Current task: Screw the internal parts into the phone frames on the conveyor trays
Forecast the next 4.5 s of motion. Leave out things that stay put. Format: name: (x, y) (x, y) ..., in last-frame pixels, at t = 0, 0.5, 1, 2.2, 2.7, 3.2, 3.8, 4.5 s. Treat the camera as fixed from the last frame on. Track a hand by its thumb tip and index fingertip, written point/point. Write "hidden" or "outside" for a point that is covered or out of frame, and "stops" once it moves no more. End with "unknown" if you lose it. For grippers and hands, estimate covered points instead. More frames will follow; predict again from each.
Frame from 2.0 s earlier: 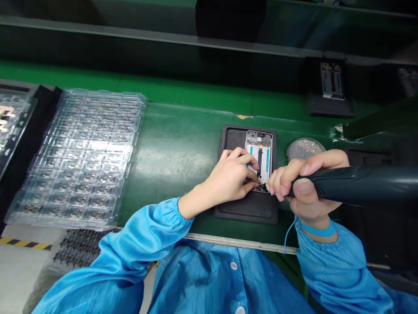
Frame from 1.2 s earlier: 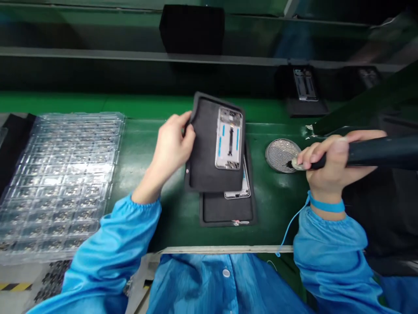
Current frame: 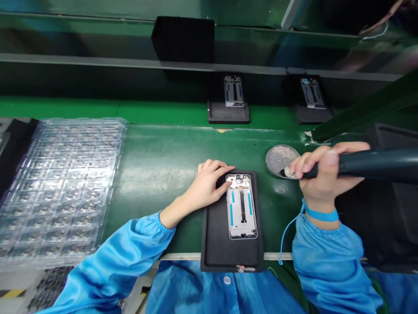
dark electric screwdriver: (362, 165) (303, 154) (292, 156) hidden hidden (303, 183) (342, 176) (348, 178)
small black phone part: hidden hidden hidden hidden outside (54, 229) hidden hidden
left hand: (230, 181)/(235, 169) (233, 183)/(237, 170) (234, 183)/(239, 170) (93, 210)/(103, 210) (12, 262)/(7, 265) (59, 224)/(63, 220) (248, 228)/(257, 209) (247, 228)/(252, 209)
right hand: (319, 151)/(328, 157) (247, 160)/(259, 158) (246, 159)/(261, 158) unknown

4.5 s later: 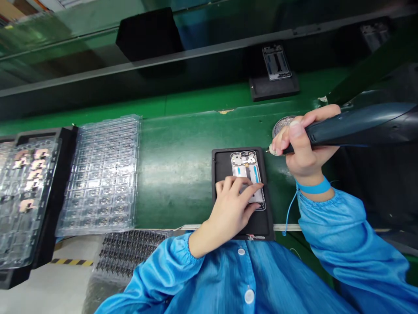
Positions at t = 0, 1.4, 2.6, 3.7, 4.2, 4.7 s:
dark electric screwdriver: (349, 129) (364, 106) (294, 146) (401, 271) outside outside
taped black tray with phone frame: (242, 194) (232, 161) (227, 163) (222, 53) stops
black tray with phone frame: hidden outside outside outside outside (224, 162)
black tray with phone frame: hidden hidden hidden hidden outside (226, 207)
left hand: (255, 203)/(260, 185) (243, 173)/(243, 153) (245, 173)/(248, 154) (266, 106)/(270, 85) (416, 144)/(372, 126) (211, 175)/(209, 153)
right hand: (290, 123)/(302, 128) (311, 105)/(322, 112) (257, 157)/(265, 154) (323, 232)/(337, 233) unknown

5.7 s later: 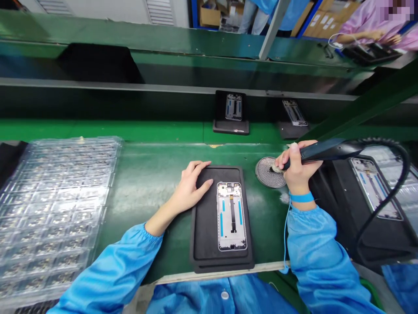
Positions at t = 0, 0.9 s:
dark electric screwdriver: (317, 153) (289, 174)
black tray with phone frame: (221, 215) (217, 224)
black tray with phone frame: (223, 265) (228, 273)
left hand: (211, 180)/(211, 164) (226, 193)/(228, 179)
right hand: (291, 144)/(298, 150) (241, 178)/(251, 176)

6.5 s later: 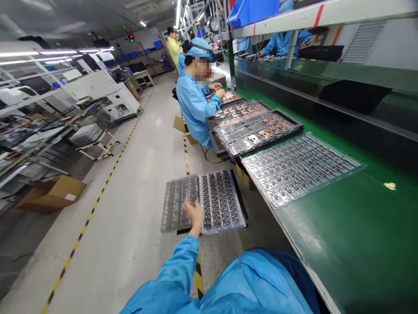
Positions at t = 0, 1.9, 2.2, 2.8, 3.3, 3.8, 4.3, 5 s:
left hand: (198, 195)/(191, 194) outside outside outside outside outside outside outside

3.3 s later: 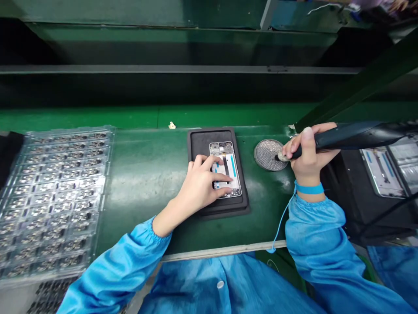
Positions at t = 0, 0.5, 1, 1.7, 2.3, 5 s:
dark electric screwdriver: (340, 139) (341, 141) (340, 137) (340, 148) (275, 187) hidden
left hand: (228, 189)/(230, 183) (227, 190)/(229, 180) (227, 189)/(229, 179) (229, 190)/(233, 180) (232, 189)/(234, 180) (234, 194)/(242, 180)
right hand: (305, 129)/(310, 137) (306, 132)/(311, 139) (310, 125)/(315, 135) (319, 135)/(322, 144) (252, 192)/(256, 184) unknown

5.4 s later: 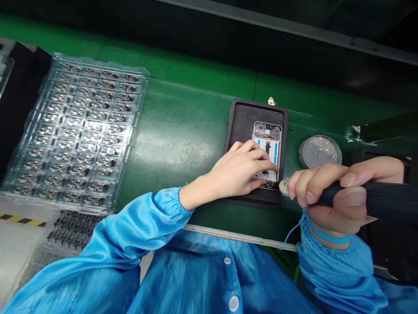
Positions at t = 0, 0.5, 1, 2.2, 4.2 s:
dark electric screwdriver: (369, 201) (373, 208) (372, 209) (378, 207) outside
left hand: (262, 179)/(273, 173) (265, 185)/(268, 185) (268, 189)/(268, 187) (260, 175)/(279, 162) unknown
right hand: (339, 195)/(343, 189) (398, 215)/(363, 201) (401, 223)/(377, 202) (362, 206)/(357, 198) outside

